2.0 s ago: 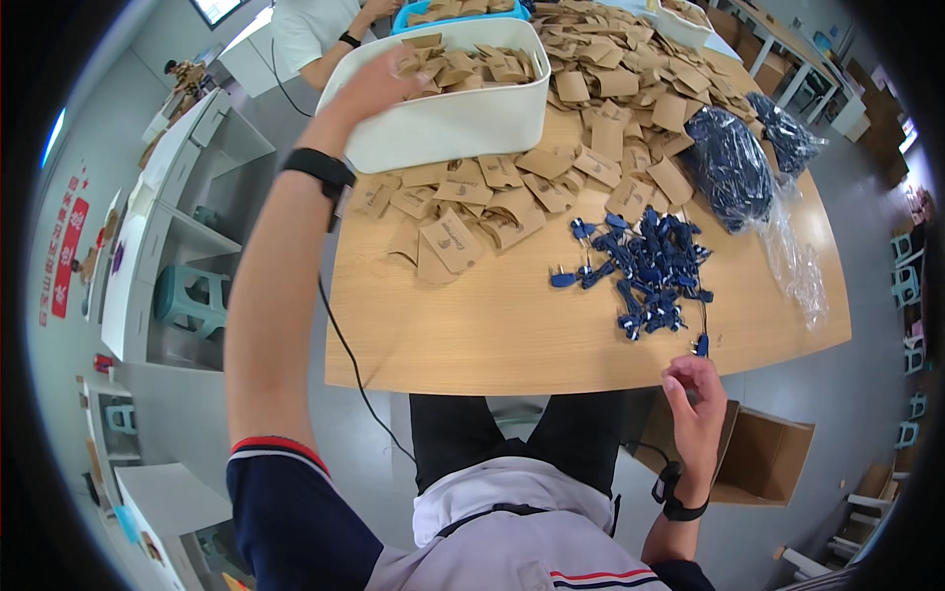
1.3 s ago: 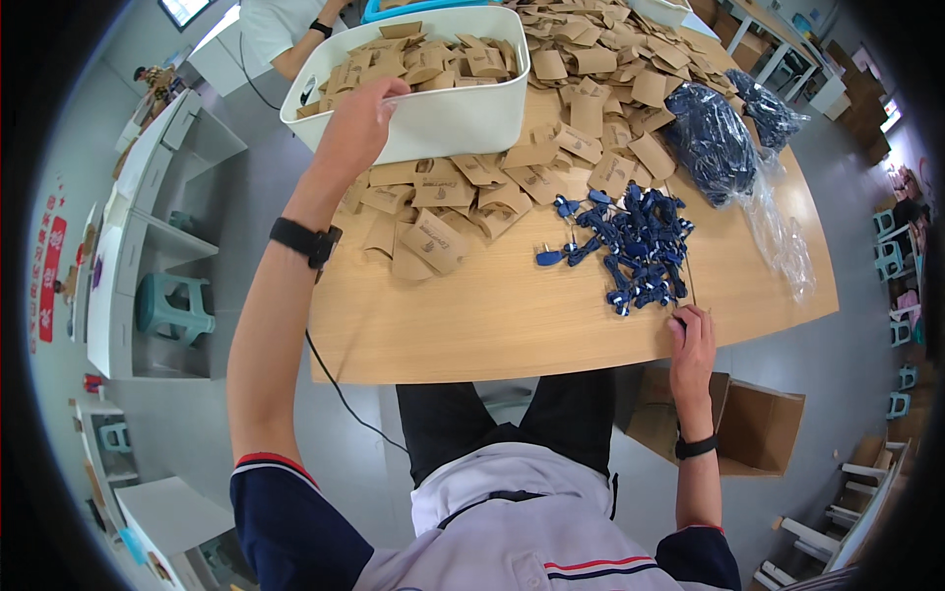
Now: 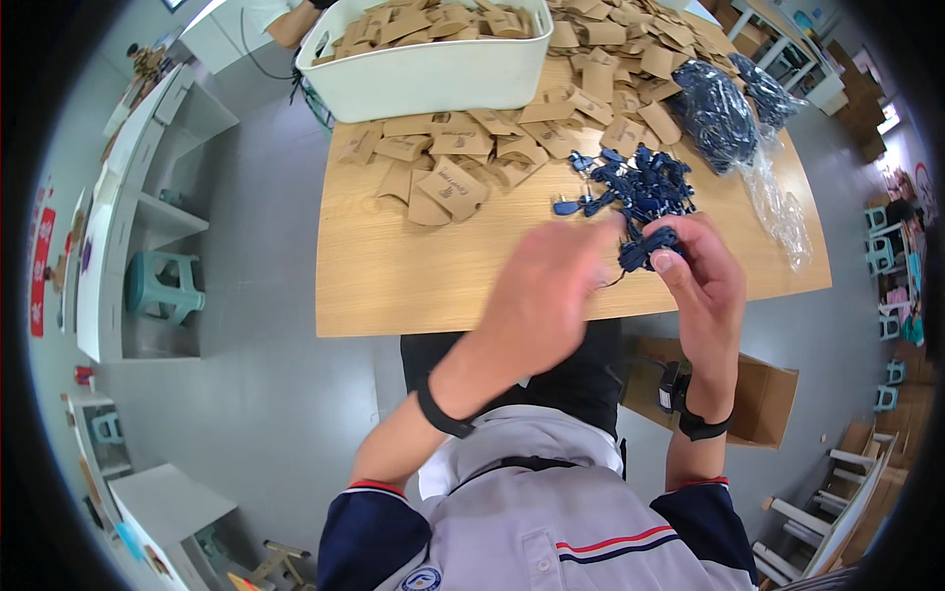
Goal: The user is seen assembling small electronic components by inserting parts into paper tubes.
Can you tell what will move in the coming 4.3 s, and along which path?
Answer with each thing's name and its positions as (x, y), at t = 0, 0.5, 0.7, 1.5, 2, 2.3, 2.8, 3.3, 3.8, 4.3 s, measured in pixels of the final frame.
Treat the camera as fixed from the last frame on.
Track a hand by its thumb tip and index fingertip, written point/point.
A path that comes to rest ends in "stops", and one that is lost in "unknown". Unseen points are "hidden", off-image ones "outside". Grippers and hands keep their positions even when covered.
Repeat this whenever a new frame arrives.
navy coiled earphones: (650, 247) (685, 230) (703, 215) (757, 225) (645, 230) (593, 292) hidden hidden hidden hidden
kraft paper pillow box: (425, 207) (425, 207) (444, 206) (584, 332) (581, 346) (571, 339) (542, 322) (531, 311) (530, 265) (600, 265)
left hand: (599, 265)/(615, 226) (415, 213)/(446, 178) (429, 213)/(449, 182) (606, 339)/(596, 312) (613, 357)/(599, 328) (604, 361)/(602, 325) (585, 337)/(593, 325) (559, 327)/(575, 310) (534, 232)/(582, 228) (580, 300)/(582, 275)
right hand: (656, 253)/(652, 230) (684, 232)/(696, 194) (703, 225)/(728, 186) (854, 200)/(762, 63) (679, 234)/(666, 177) (614, 292)/(606, 269) (581, 326)/(557, 293) (564, 316)/(540, 294) (567, 302)/(569, 275) (600, 308)/(606, 285)

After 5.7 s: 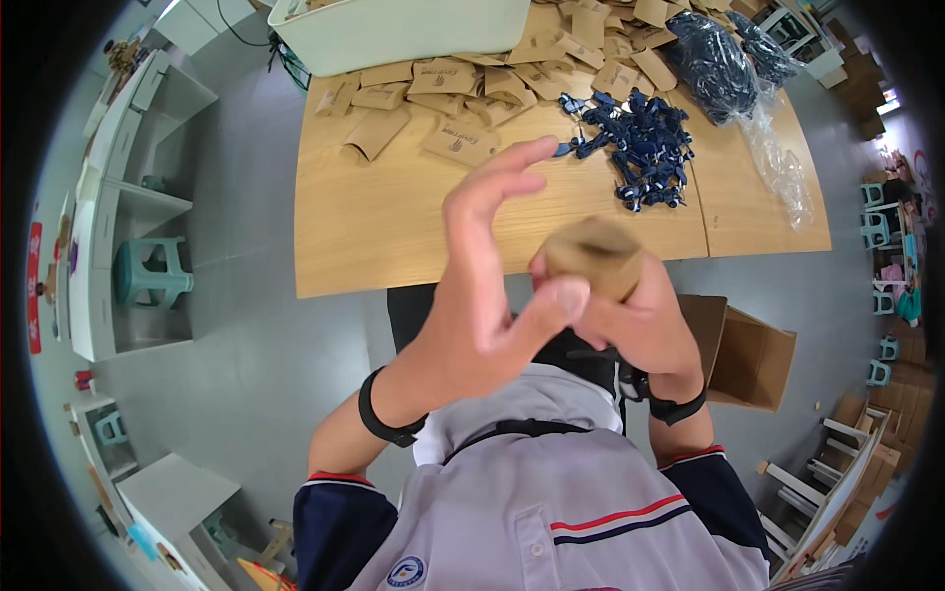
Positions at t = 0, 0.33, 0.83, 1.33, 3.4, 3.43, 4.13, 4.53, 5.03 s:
navy coiled earphones: (588, 146) (588, 146) (588, 146) hidden (599, 148) (593, 151) (666, 130) (657, 156) (680, 176)
kraft paper pillow box: (592, 262) (601, 223) (588, 247) (569, 174) hidden hidden hidden hidden hidden
left hand: (588, 303)/(562, 209) (576, 277)/(573, 268) (575, 240)/(588, 172) (554, 190)/(564, 170) outside unknown
right hand: (561, 307)/(539, 267) (573, 247)/(567, 194) (602, 257)/(605, 238) (570, 199)/(575, 170) (574, 181)/(565, 147) (574, 177)/(562, 146) (718, 107)/(712, 87) (672, 159)/(675, 116) (680, 178)/(679, 157)

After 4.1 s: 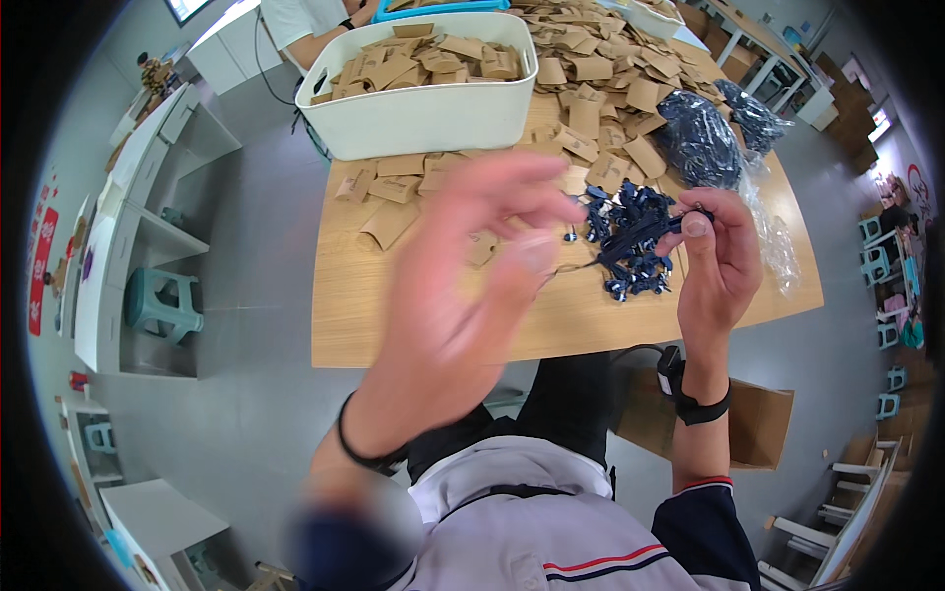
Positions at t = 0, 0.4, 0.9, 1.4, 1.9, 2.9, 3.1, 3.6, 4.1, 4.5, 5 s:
navy coiled earphones: (638, 241) (625, 266) (652, 280) (701, 242) (678, 353) (560, 366) (545, 360) (522, 342) hidden hidden hidden
kraft paper pillow box: (466, 240) (466, 240) (457, 241) (561, 338) (576, 394) (540, 374) (531, 369) (515, 351) (487, 315) (544, 290) (542, 332)
left hand: (541, 242)/(548, 178) (608, 271)/(621, 275) (441, 254)/(453, 226) (574, 348)/(570, 327) (599, 411)/(601, 380) (576, 396)/(584, 353) (564, 388)/(578, 360) (540, 365)/(548, 354) (521, 327)/(540, 321) (508, 297)/(521, 266) (540, 380)/(543, 349)
right hand: (687, 211)/(683, 192) (641, 269)/(646, 227) (651, 282)/(649, 264) (726, 251)/(734, 176) (733, 351)/(703, 268) (583, 364)/(555, 345) (574, 360)/(542, 347) (549, 359)/(520, 325) (556, 346)/(566, 300) (532, 350)/(542, 318) (573, 337)/(534, 315)

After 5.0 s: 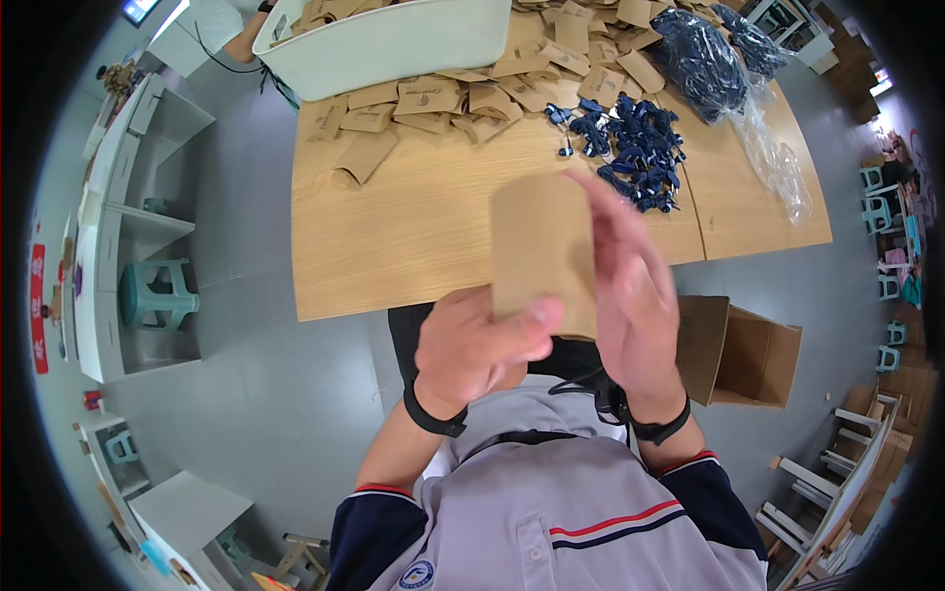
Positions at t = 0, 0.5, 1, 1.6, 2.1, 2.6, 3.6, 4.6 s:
kraft paper pillow box: (543, 254) (575, 297) (566, 274) (580, 264) (571, 320) (547, 267) (590, 363) hidden
left hand: (545, 312)/(546, 274) (545, 286)/(525, 266) (555, 276)/(532, 257) (570, 322)/(579, 292) (542, 350)/(587, 245) (540, 249)/(556, 240) (593, 330)/(610, 329) outside
right hand: (581, 256)/(532, 234) (540, 326)/(517, 328) (517, 288)/(537, 247) (555, 290)/(542, 241) (589, 296)/(583, 274) (567, 286)/(548, 265) (594, 423)/(552, 375) (752, 492)/(833, 420)

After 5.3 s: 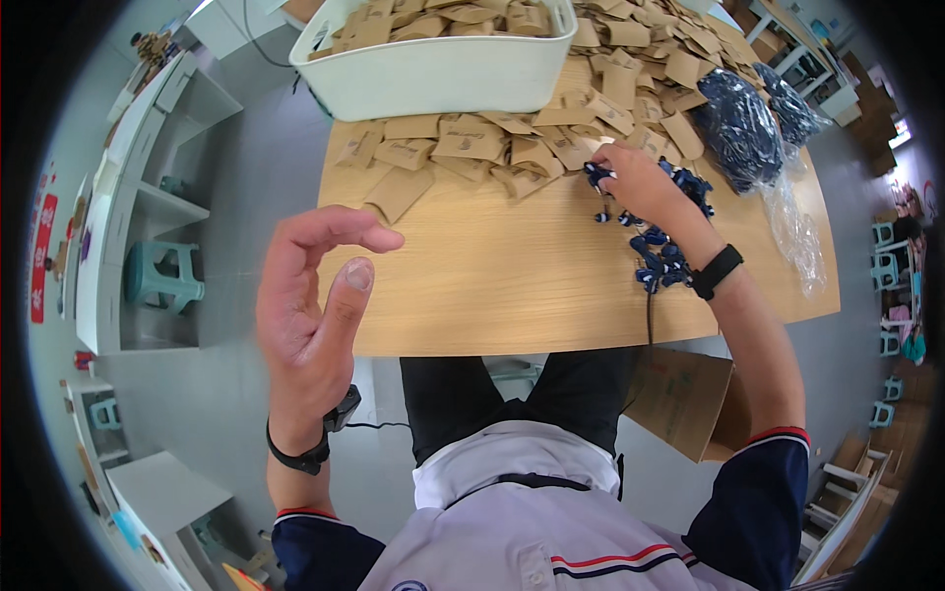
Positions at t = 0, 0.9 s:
left hand: (364, 262)/(357, 220) (281, 57)/(279, 59)
right hand: (603, 178)/(599, 157) (625, 35)/(616, 48)

